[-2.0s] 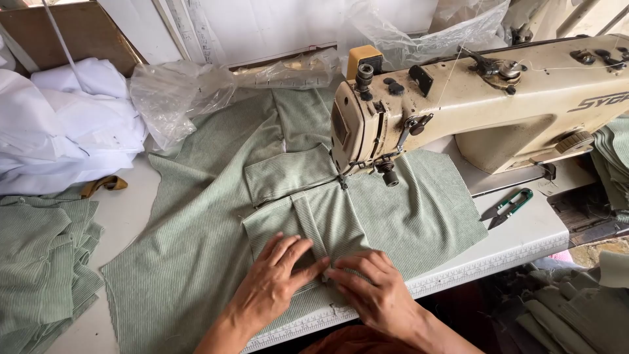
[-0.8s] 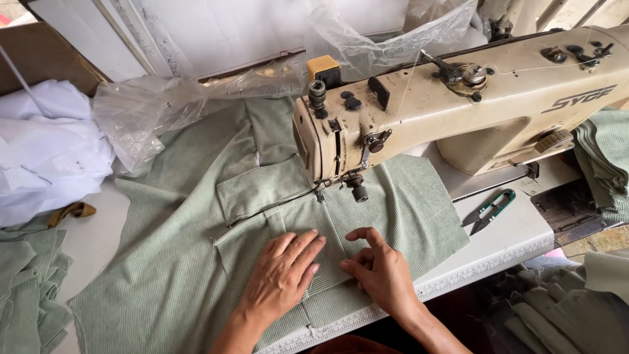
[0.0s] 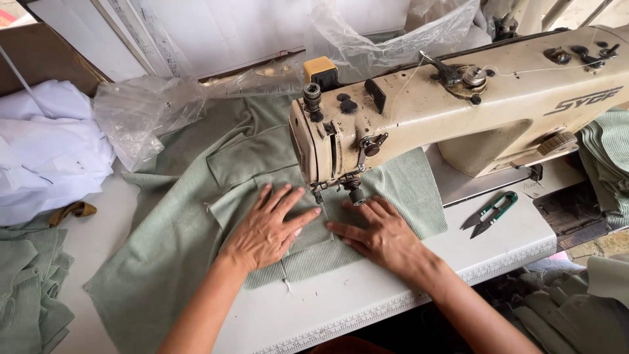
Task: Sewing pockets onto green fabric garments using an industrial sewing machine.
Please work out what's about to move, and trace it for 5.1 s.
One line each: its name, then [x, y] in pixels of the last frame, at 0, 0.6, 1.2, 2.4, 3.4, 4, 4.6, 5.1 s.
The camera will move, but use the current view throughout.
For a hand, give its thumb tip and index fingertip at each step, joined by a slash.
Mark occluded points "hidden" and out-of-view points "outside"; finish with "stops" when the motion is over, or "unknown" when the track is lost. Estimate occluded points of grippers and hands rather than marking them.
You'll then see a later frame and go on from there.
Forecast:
green corduroy garment panel with pocket: [258, 202] [254, 201] [254, 202] [245, 189] [247, 220] [240, 248] [226, 258] [229, 254]
left hand: [299, 227]/[320, 210] [326, 250]/[315, 218] [314, 225]/[311, 214] [291, 214]/[312, 202] [364, 293]/[326, 254] [231, 281]/[203, 252] [251, 246]/[256, 215] [265, 238]/[250, 209]
right hand: [340, 239]/[329, 228] [327, 241]/[325, 219] [321, 217]/[326, 210] [339, 204]/[332, 197] [370, 183]/[371, 191] [390, 242]/[383, 216] [275, 334]/[273, 326] outside/[265, 339]

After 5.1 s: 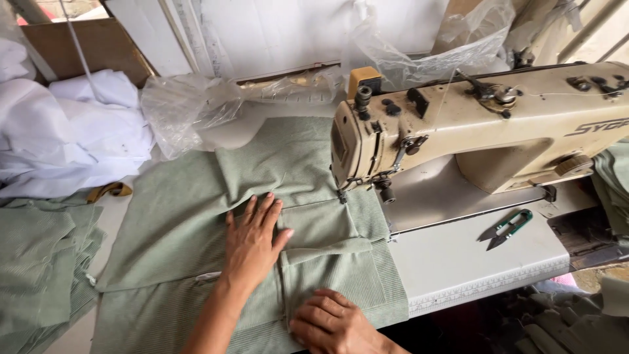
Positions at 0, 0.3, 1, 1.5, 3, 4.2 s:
green corduroy garment panel with pocket: [260, 241] [268, 235] [273, 228] [274, 227] [264, 225] [269, 227]
left hand: [291, 232]/[279, 203] [288, 231]/[296, 214] [349, 249]/[346, 218] [345, 238]/[345, 240] [322, 277]/[326, 241] [320, 235]/[325, 225]
right hand: [299, 342]/[292, 322] [372, 289]/[367, 273] [379, 237]/[377, 230] [372, 239]/[371, 233] [365, 247]/[367, 239] [350, 233]/[348, 224]

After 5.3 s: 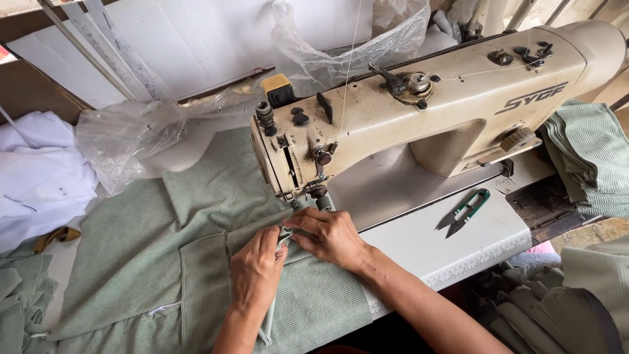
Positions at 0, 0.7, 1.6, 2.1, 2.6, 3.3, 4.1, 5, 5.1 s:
green corduroy garment panel with pocket: [216, 254] [214, 253] [212, 253] [206, 254] [208, 252] [205, 253] [208, 245] stops
left hand: [283, 243]/[277, 230] [274, 247]/[285, 234] [273, 247]/[254, 222] [286, 266]/[287, 259] [279, 265]/[302, 244] [217, 302]/[230, 299] [290, 258]/[297, 235] [322, 269]/[301, 255] [298, 245]/[293, 247]
right hand: [290, 237]/[285, 219] [288, 234]/[276, 219] [287, 243]/[283, 230] [317, 258]/[307, 253] [320, 259]/[306, 254] [314, 238]/[296, 233] [309, 244]/[300, 226] [312, 214]/[290, 212] [312, 213]/[293, 209]

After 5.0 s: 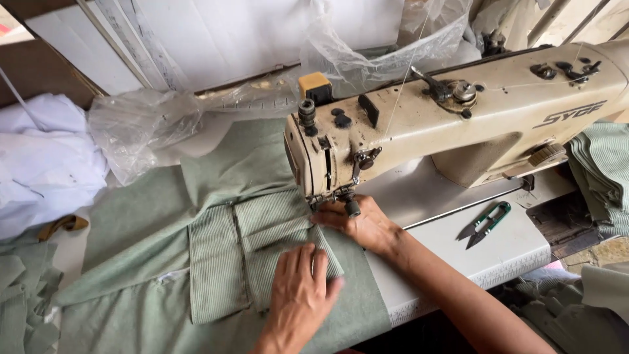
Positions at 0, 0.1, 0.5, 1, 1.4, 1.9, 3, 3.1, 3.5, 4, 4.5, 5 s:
left hand: [343, 274]/[323, 259] [321, 249]/[316, 251] [278, 227]/[280, 209] [289, 219]/[287, 208] [286, 234]/[287, 224] [339, 280]/[329, 276] [300, 242]/[314, 221] [300, 239]/[312, 217] [298, 232]/[308, 215] [231, 276]/[260, 266] [288, 246]/[290, 239] [278, 236]/[293, 228]
right hand: [331, 217]/[311, 213] [332, 216]/[314, 211] [314, 218]/[315, 209] [313, 223]/[313, 216] [314, 222]/[313, 215] [335, 262]/[325, 254] [334, 260]/[330, 255] [334, 258]/[328, 251] [330, 244]/[324, 241] [332, 244]/[319, 236] [332, 257]/[325, 248] [334, 240]/[325, 239]

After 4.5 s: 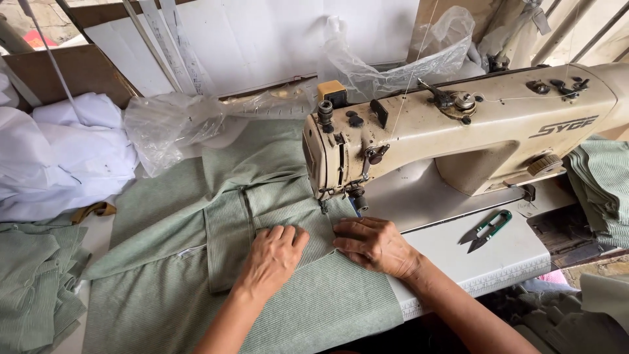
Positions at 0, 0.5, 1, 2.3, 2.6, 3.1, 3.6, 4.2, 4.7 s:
green corduroy garment panel with pocket: [246, 238] [247, 229] [247, 230] [245, 227] [246, 222] [244, 225] [283, 253] [283, 265] [288, 259]
left hand: [297, 242]/[300, 235] [288, 232]/[303, 225] [335, 257]/[317, 231] [306, 239]/[319, 221] [300, 230]/[314, 214] [301, 228]/[313, 210] [289, 307]/[254, 302] [251, 270]/[227, 238] [340, 274]/[338, 271]
right hand: [339, 251]/[333, 243] [341, 235]/[333, 234] [328, 239]/[327, 228] [341, 227]/[327, 213] [365, 221]/[363, 207] [439, 230]/[432, 220] [412, 203]/[408, 173] [347, 277]/[348, 253] [347, 235]/[328, 226]

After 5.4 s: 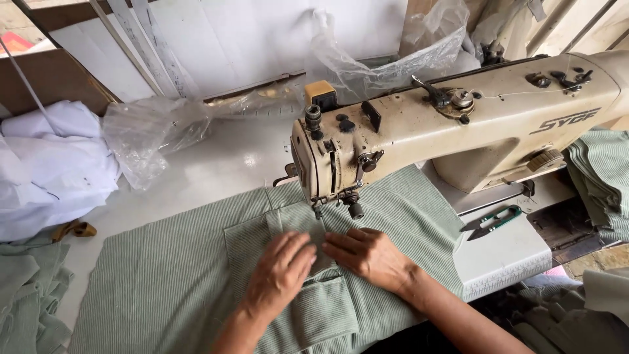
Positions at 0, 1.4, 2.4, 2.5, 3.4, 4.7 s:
green corduroy garment panel with pocket: [280, 265] [277, 252] [271, 244] [273, 243] [301, 254] [331, 256]
left hand: [313, 255]/[312, 246] [317, 253]/[323, 245] [306, 232]/[312, 217] [306, 231]/[312, 217] [266, 285]/[222, 273] [312, 305]/[308, 300]
right hand: [336, 252]/[324, 248] [349, 267]/[332, 254] [350, 216]/[359, 221] [350, 214]/[362, 221] [358, 195]/[369, 207] [369, 261]/[361, 236]

